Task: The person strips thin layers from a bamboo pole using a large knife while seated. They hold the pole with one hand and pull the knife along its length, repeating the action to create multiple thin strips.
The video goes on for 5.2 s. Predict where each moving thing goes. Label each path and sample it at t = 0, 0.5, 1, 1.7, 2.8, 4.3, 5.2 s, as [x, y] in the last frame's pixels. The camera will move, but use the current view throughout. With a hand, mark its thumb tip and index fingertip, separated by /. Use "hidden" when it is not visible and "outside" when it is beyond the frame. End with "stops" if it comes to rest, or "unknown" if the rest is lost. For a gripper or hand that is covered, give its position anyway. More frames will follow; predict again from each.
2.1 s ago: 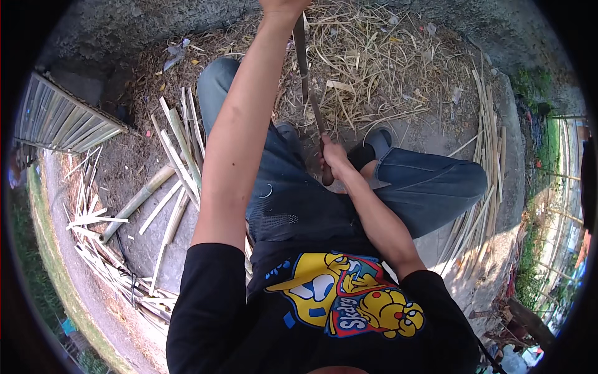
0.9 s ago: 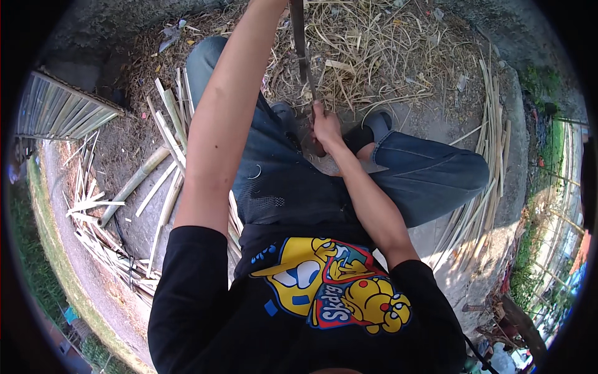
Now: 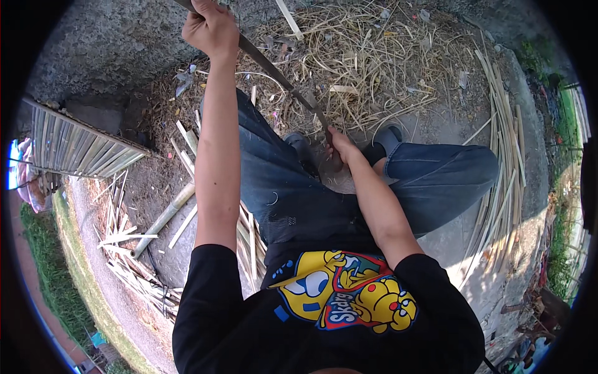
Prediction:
large knife with wooden handle: [318, 110] [265, 67] [339, 57] [220, 62] [269, 64] [225, 103] [234, 109]
long bamboo strip: [252, 51] [164, 108] [129, 132] [163, 129] [203, 120] [208, 140] [221, 130]
left hand: outside/[218, 11] [27, 207]/[52, 169] [39, 253]/[43, 217] [67, 214]/[88, 215] [92, 199]/[113, 198] [139, 211]/[155, 215] [150, 219]/[160, 221]
right hand: [330, 125]/[324, 142] [301, 110]/[312, 115] [342, 83]/[333, 97] [268, 110]/[285, 108] [313, 95]/[328, 91] [266, 127]/[285, 120] [283, 134]/[299, 118]

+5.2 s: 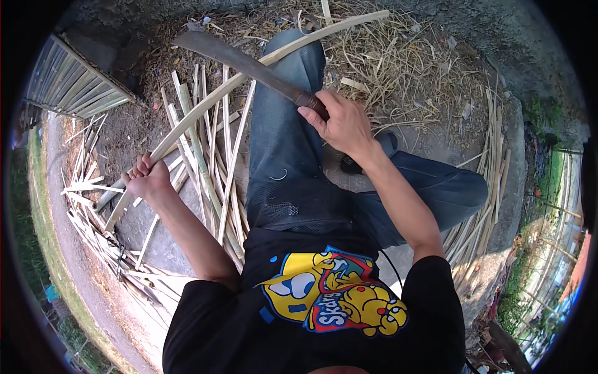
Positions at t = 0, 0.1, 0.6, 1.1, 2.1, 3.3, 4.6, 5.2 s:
large knife with wooden handle: [254, 69] [241, 75] [233, 85] [239, 77] [295, 46] [434, 93] outside [305, 37]
long bamboo strip: [224, 90] [220, 91] [221, 89] [219, 87] [219, 90] [211, 95] outside [312, 54]
left hand: [122, 173]/[134, 177] [121, 174]/[132, 179] [122, 168]/[131, 174] [110, 164]/[121, 172] [117, 181]/[123, 173] [101, 196]/[105, 195] outside [228, 104]/[223, 108]
right hand: [300, 112]/[319, 100] [295, 110]/[316, 99] [289, 110]/[308, 99] [296, 107]/[316, 95] [320, 89]/[329, 82] [421, 87]/[421, 96] [410, 42]/[426, 33] [345, 95]/[355, 69]

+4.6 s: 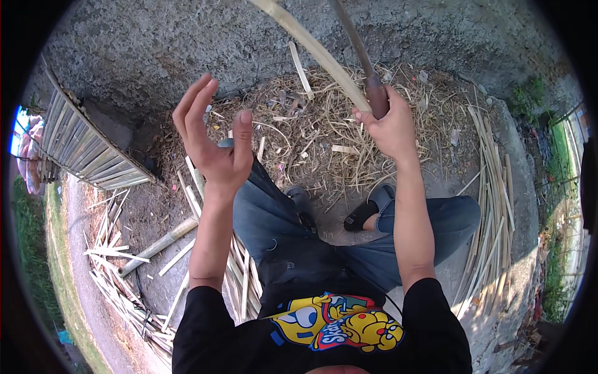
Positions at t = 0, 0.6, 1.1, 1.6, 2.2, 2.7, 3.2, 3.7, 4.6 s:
large knife with wooden handle: [362, 54] [283, 127] [240, 176] [238, 170] [236, 194] [274, 139] [235, 182] [268, 134] [271, 138]
long bamboo strip: [313, 47] [294, 137] [281, 135] [273, 152] [281, 154] [278, 163] [259, 156] [259, 159] [266, 149]
left hand: [246, 103]/[225, 80] [235, 188]/[232, 191] [250, 198]/[250, 192] [232, 224]/[226, 231] [230, 231]/[224, 240] [232, 237]/[228, 246] [227, 227]/[225, 236] [223, 231]/[220, 240] [218, 232]/[213, 245]
right hand: [360, 108]/[373, 93] [323, 167]/[326, 144] [281, 202]/[291, 186] [269, 201]/[289, 195] [281, 199]/[299, 188] [299, 173]/[316, 171] [279, 204]/[298, 194] [294, 168]/[313, 163] [294, 174]/[307, 169]

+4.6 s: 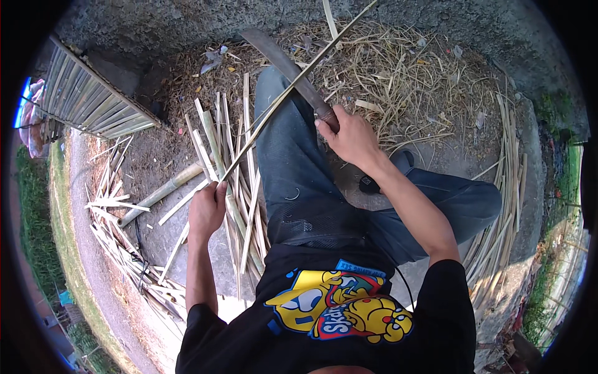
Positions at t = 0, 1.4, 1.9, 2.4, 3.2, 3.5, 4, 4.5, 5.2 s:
large knife with wooden handle: [296, 79] [253, 131] [389, 62] [305, 96] [491, 82] [382, 36] [292, 76] [289, 90] [303, 81]
long bamboo strip: [288, 91] [307, 91] [305, 106] [314, 102] [336, 41] [346, 54] stops
left hand: [224, 179]/[217, 194] [218, 174]/[211, 185] [204, 175]/[197, 183] [199, 177]/[194, 182] [241, 137]/[239, 156] [254, 133]/[250, 152] [257, 139]/[251, 157] stops
right hand: [319, 120]/[333, 117] [303, 150]/[311, 126] [398, 77]/[402, 90] [361, 119]/[375, 110] [482, 91]/[471, 98] [398, 87]/[406, 91] [345, 115]/[358, 97] [341, 122]/[355, 106] [344, 120]/[359, 110]

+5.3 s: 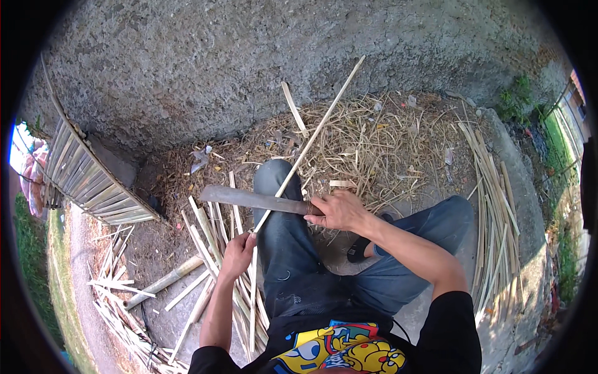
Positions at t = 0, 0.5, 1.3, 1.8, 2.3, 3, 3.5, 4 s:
large knife with wooden handle: [263, 202] [277, 173] [376, 104] [388, 108] [452, 115] [262, 192] [252, 206] [427, 121]
long bamboo strip: [308, 147] [304, 161] [306, 188] [301, 180] [276, 168] [295, 177] [301, 182] [267, 191]
left hand: [253, 232]/[248, 244] [253, 242]/[250, 250] [228, 262]/[220, 265] [203, 267]/[194, 279] [219, 249]/[213, 255] [239, 243]/[232, 246] [232, 248]/[226, 251] [208, 273]/[204, 276]
right hand: [310, 215]/[319, 198] [322, 194]/[335, 185] [390, 136]/[399, 139] [408, 140]/[414, 146] [446, 129]/[439, 136] [306, 208]/[318, 197] [300, 218]/[313, 207] [424, 129]/[419, 140]

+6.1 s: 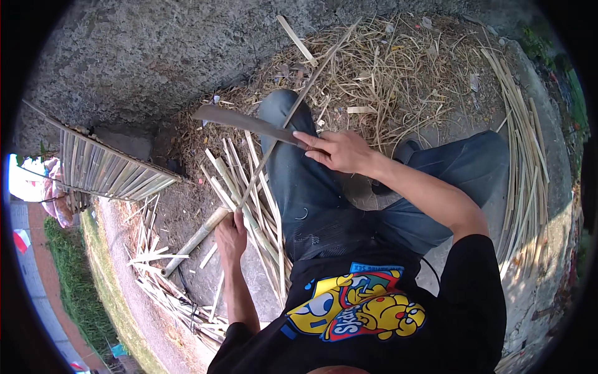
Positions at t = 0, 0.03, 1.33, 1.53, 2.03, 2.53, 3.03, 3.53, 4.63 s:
large knife with wooden handle: [262, 127] [252, 143] [292, 84] [436, 71] [419, 78] [352, 50] [286, 78] [414, 56] [446, 72]
long bamboo strip: [290, 115] [291, 113] [282, 140] [271, 137] [277, 110] [278, 112] [272, 130] [285, 120] [275, 148]
left hand: [237, 206]/[237, 219] [238, 206]/[238, 219] [224, 231]/[223, 242] [217, 239]/[218, 251] [231, 217]/[237, 241] [239, 212]/[244, 235] [244, 224]/[238, 246] [244, 221]/[242, 241] [235, 249]/[231, 267]
right hand: [310, 154]/[296, 134] [307, 162]/[292, 144] [340, 115]/[332, 98] [431, 67]/[433, 61] [416, 79]/[417, 80] [357, 80]/[366, 60] [334, 106]/[325, 84] [407, 63]/[411, 58] [440, 69]/[440, 68]

